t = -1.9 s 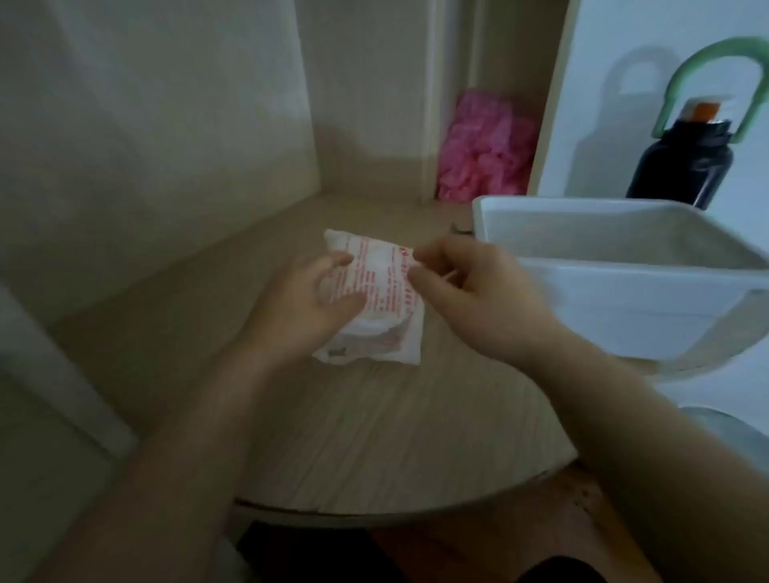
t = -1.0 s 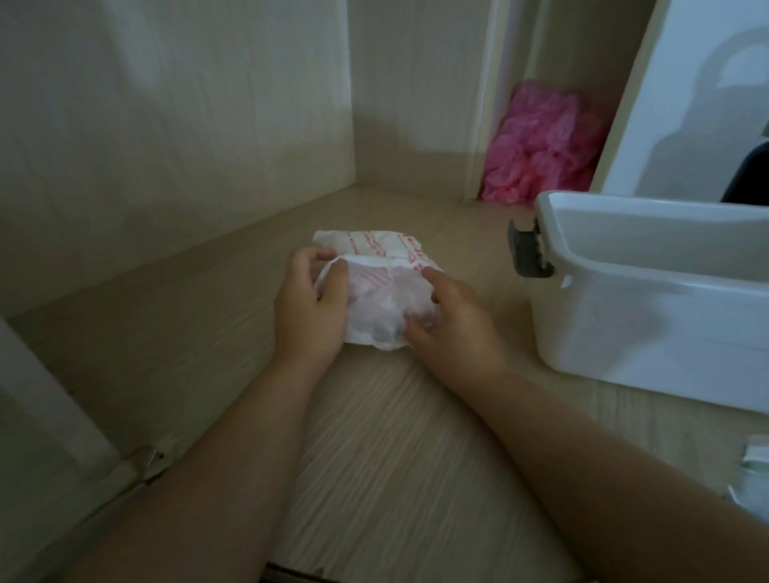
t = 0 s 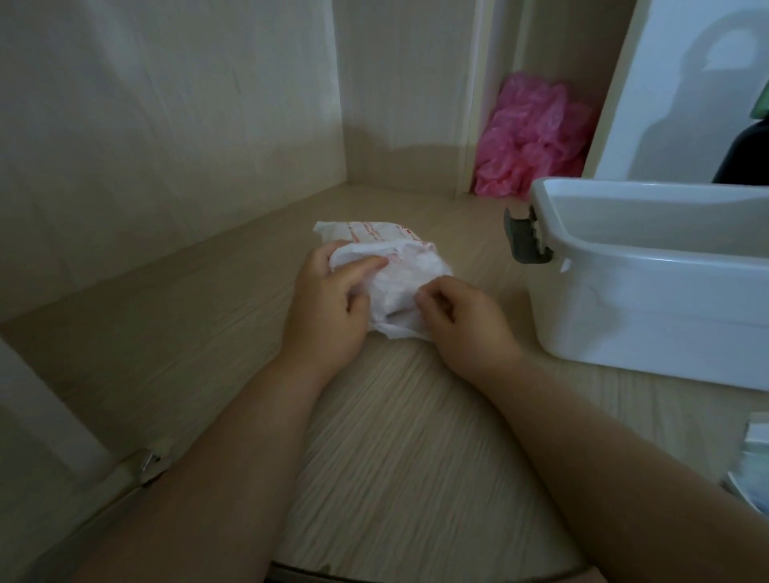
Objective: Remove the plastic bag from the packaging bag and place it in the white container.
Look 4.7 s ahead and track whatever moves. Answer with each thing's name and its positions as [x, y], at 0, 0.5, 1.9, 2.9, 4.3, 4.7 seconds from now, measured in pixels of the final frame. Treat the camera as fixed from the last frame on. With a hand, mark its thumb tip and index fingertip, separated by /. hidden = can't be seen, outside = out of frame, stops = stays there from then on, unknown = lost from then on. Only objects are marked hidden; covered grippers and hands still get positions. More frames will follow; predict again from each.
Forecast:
white packaging bag with red print: [384, 270] [383, 268] [452, 236] [452, 236] [452, 236] [364, 290]
clear plastic glove: [399, 286] [406, 289] [602, 100] [710, 241] hidden hidden
left hand: [356, 291]/[383, 258] [390, 313]/[382, 276] [600, 82]/[622, 82] [675, 237]/[669, 225] [460, 214]/[453, 249] [348, 340]/[366, 311]
right hand: [414, 291]/[412, 304] [433, 266]/[428, 290] [725, 8]/outside outside [546, 282]/[548, 234] [424, 342]/[413, 312]

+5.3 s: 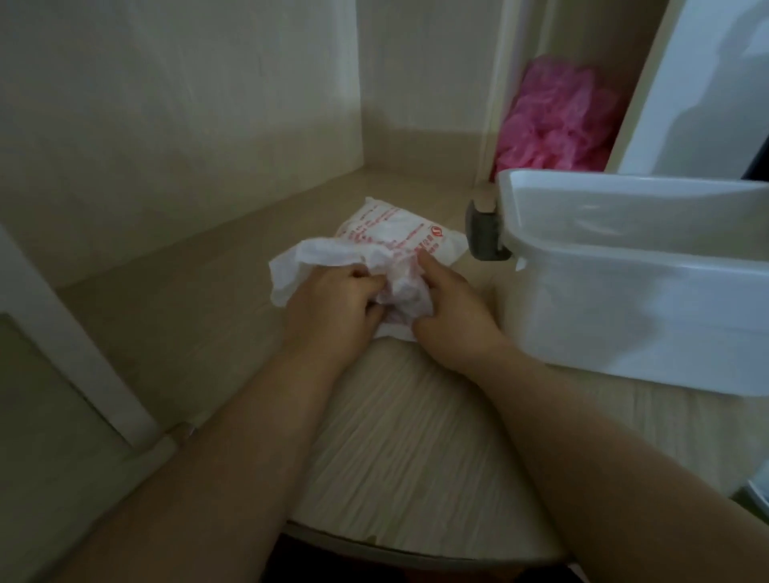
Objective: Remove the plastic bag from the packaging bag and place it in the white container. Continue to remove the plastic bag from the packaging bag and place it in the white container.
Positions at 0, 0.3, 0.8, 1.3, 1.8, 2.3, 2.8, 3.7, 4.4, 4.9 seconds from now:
white packaging bag with red print: [379, 255] [375, 264] [383, 257] [375, 253] [376, 289] [387, 330] [387, 330] [387, 330] [387, 330] [384, 268]
clear plastic glove: hidden hidden [393, 280] [381, 281] [399, 274] [662, 189] [624, 170] [629, 250] hidden hidden
left hand: [388, 300]/[389, 298] [378, 298]/[385, 305] [367, 272]/[367, 274] [348, 253]/[377, 240] [297, 208]/[390, 254] [433, 147]/[609, 220] [479, 104]/[476, 22] [602, 292]/[601, 297] [386, 296]/[387, 310] [384, 333]/[381, 307]
right hand: [396, 298]/[400, 252] [405, 319]/[394, 278] [384, 320]/[407, 250] [390, 279]/[397, 313] [445, 158]/[431, 210] unknown

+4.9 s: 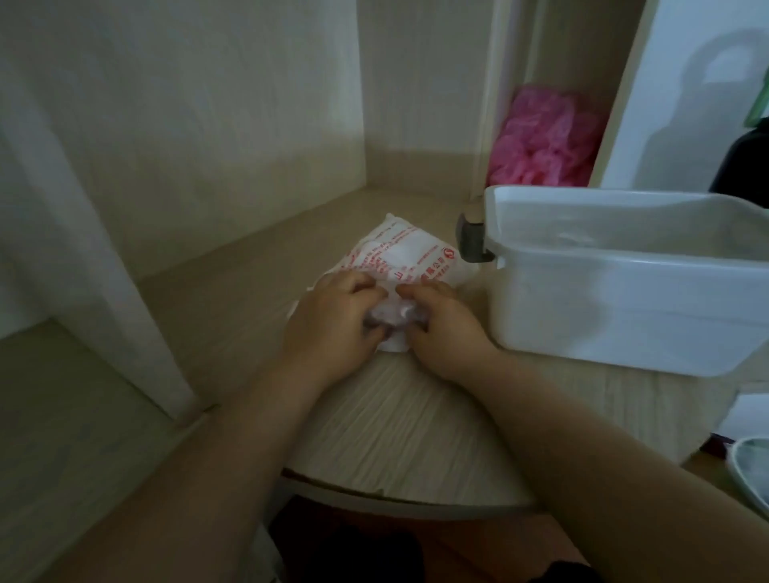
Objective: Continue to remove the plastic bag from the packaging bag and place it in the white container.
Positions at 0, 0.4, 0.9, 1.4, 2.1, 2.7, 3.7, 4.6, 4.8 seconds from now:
white packaging bag with red print: [387, 274] [381, 278] [390, 276] [387, 275] [388, 265] [382, 304] stops
clear plastic glove: hidden [386, 305] [392, 298] [382, 308] [361, 287] [408, 288] [537, 260] [627, 257] [605, 250]
left hand: [388, 329]/[385, 307] [382, 318]/[376, 316] [387, 313]/[382, 305] [389, 324]/[384, 294] [322, 274]/[321, 255] [410, 295]/[412, 262] [500, 191]/[512, 198] [557, 259]/[570, 263] [569, 238]/[576, 225]
right hand: [401, 315]/[391, 278] [398, 327]/[395, 269] [401, 309]/[401, 302] [401, 299]/[408, 310] [393, 323]/[392, 314] [390, 272]/[400, 287] [662, 168]/[646, 157] [695, 218]/[667, 192] [644, 260]/[620, 248]

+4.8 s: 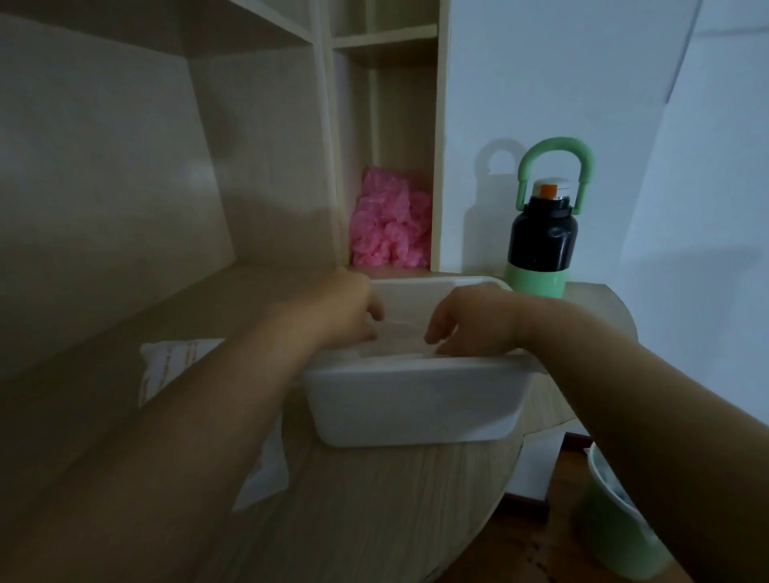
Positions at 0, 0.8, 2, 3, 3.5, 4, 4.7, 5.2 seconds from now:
white packaging bag with red print: [186, 373] [186, 373] [191, 393] [177, 394] [184, 422] [223, 442] stops
clear plastic glove: hidden hidden [212, 423] [207, 429] [211, 480] [287, 431] [420, 314] [423, 340]
left hand: [379, 331]/[388, 314] [361, 295]/[344, 320] [188, 437]/[190, 449] [202, 452]/[195, 405] [226, 494]/[205, 432] [189, 337]/[278, 356] [355, 273]/[355, 236] [388, 355]/[395, 350]
right hand: [432, 348]/[421, 334] [409, 284]/[388, 274] [240, 434]/[223, 386] [243, 404]/[231, 426] [253, 412]/[248, 435] [351, 336]/[313, 313] [525, 286]/[527, 267] [438, 325]/[437, 296]

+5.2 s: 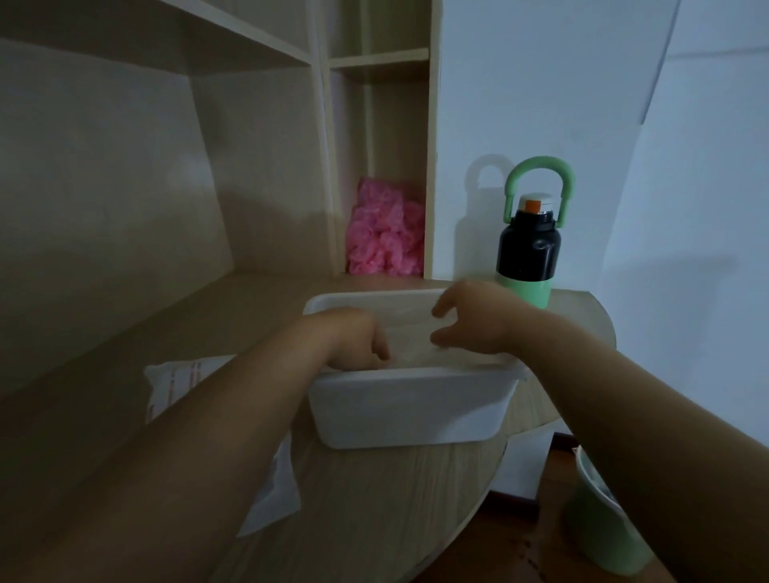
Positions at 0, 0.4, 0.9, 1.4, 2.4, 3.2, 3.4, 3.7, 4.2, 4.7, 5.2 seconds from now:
white packaging bag with red print: [216, 415] [216, 415] [216, 415] [204, 435] [198, 431] [206, 442] [203, 446] [199, 458] [196, 483] stops
white plastic container: [411, 375] [411, 375] [400, 403] [394, 408] stops
clear plastic glove: hidden hidden hidden hidden [154, 537] outside outside outside hidden hidden outside
left hand: [383, 363]/[389, 359] [380, 324]/[373, 334] [327, 420]/[339, 402] [215, 505]/[225, 465] [204, 473]/[206, 459] [143, 463]/[138, 468] [119, 467]/[117, 470] [77, 445]/[81, 446] [179, 486]/[181, 450] [267, 518]/[299, 487] [276, 337]/[265, 342]
right hand: [429, 336]/[428, 308] [431, 305]/[430, 316] [378, 399]/[368, 369] [271, 480]/[265, 453] [230, 479]/[229, 422] [224, 487]/[235, 439] [214, 493]/[231, 487] [210, 494]/[215, 466] [215, 451]/[195, 454] [352, 452]/[336, 382] [352, 337]/[351, 353]

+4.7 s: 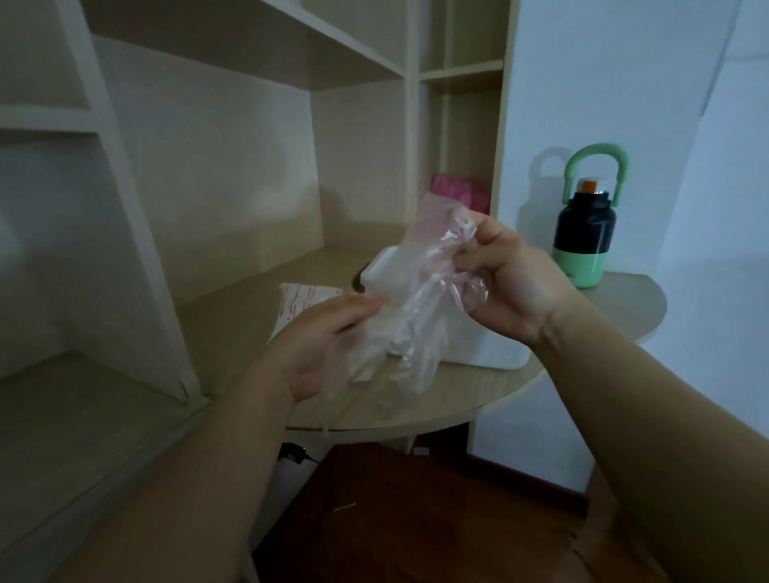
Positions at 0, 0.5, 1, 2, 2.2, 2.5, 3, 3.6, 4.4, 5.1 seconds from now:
clear plastic glove: [415, 301] [406, 289] [432, 246] [430, 274] stops
left hand: [394, 303]/[406, 309] [391, 234]/[386, 233] [385, 198]/[374, 176] [431, 239]/[440, 244] [417, 233]/[424, 242] [343, 266]/[346, 267] [328, 351]/[326, 357] [321, 351]/[320, 361] [325, 355]/[328, 358] [333, 358]/[326, 323]
right hand: [444, 273]/[441, 223] [443, 225]/[442, 234] [488, 228]/[488, 245] [463, 289]/[465, 273] [462, 245]/[450, 238] [375, 250]/[366, 243] [347, 352]/[340, 330] [339, 351]/[342, 323] [335, 355]/[337, 339] [339, 345]/[336, 352]

